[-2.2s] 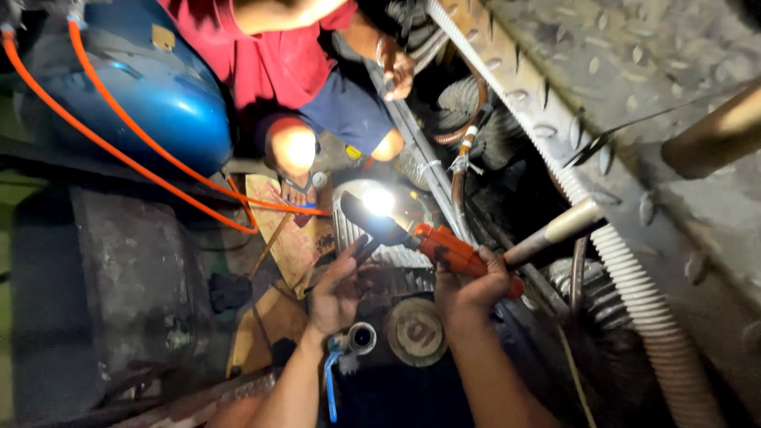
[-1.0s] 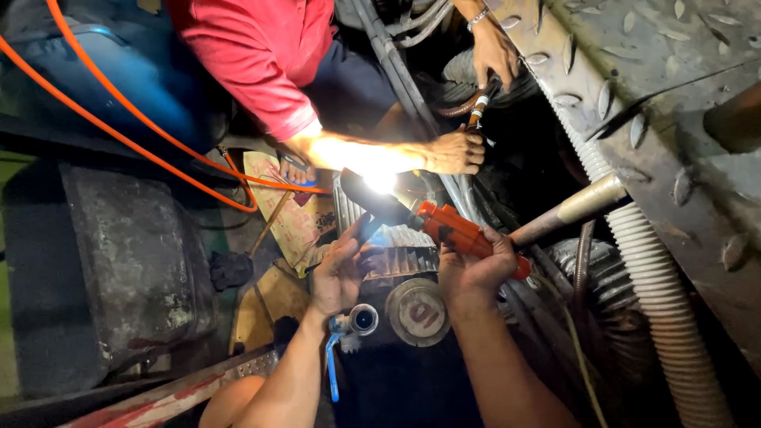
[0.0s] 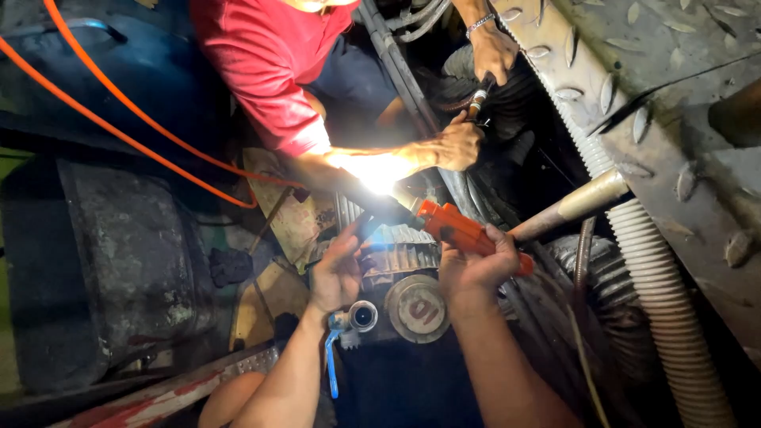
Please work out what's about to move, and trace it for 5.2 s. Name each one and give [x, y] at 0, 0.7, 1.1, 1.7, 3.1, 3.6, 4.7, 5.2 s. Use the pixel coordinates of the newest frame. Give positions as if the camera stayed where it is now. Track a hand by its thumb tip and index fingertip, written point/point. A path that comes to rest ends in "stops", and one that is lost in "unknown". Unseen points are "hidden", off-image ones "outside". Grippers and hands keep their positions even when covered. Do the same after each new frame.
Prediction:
work lamp with orange handle: [429, 214] [461, 233] [473, 226] [471, 226] [462, 230] [462, 231] [464, 229] hidden
left hand: [354, 242]/[362, 215] [352, 254]/[383, 218] [350, 254]/[381, 217] [349, 252]/[381, 216] [348, 253]/[382, 218] [348, 253]/[380, 218] [348, 253]/[381, 219] [369, 234]/[389, 210]
right hand: [494, 222]/[493, 233] [531, 262]/[518, 260] [541, 256]/[531, 256] stops

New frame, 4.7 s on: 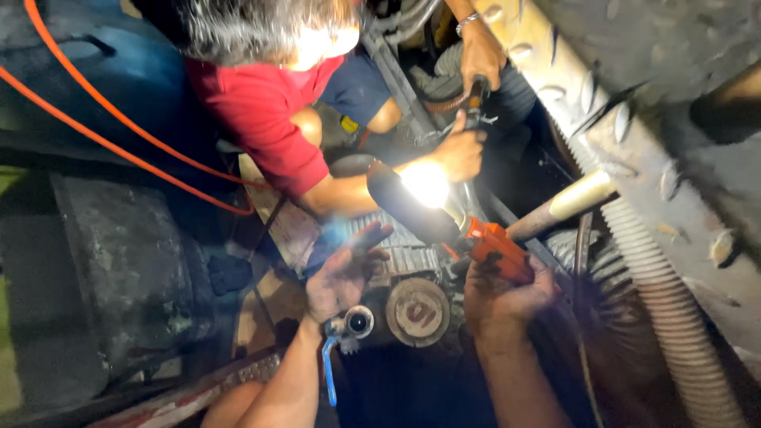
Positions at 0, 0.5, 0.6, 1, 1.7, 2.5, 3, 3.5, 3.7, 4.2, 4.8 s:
left hand: [343, 257]/[376, 221] [366, 236]/[386, 212] [374, 232]/[390, 206] [372, 244]/[391, 221] [354, 261]/[387, 233] stops

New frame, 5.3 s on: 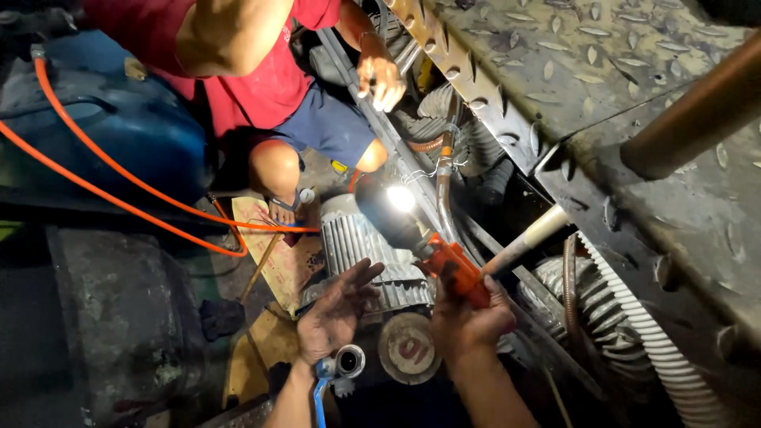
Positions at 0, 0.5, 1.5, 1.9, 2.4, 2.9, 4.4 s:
work lamp with orange handle: [429, 243] [422, 250] [429, 230] [427, 231] [425, 229] stops
right hand: [485, 280]/[470, 268] [483, 278]/[476, 277] [486, 274]/[468, 261] [484, 274]/[468, 262] [486, 268]/[470, 264] stops

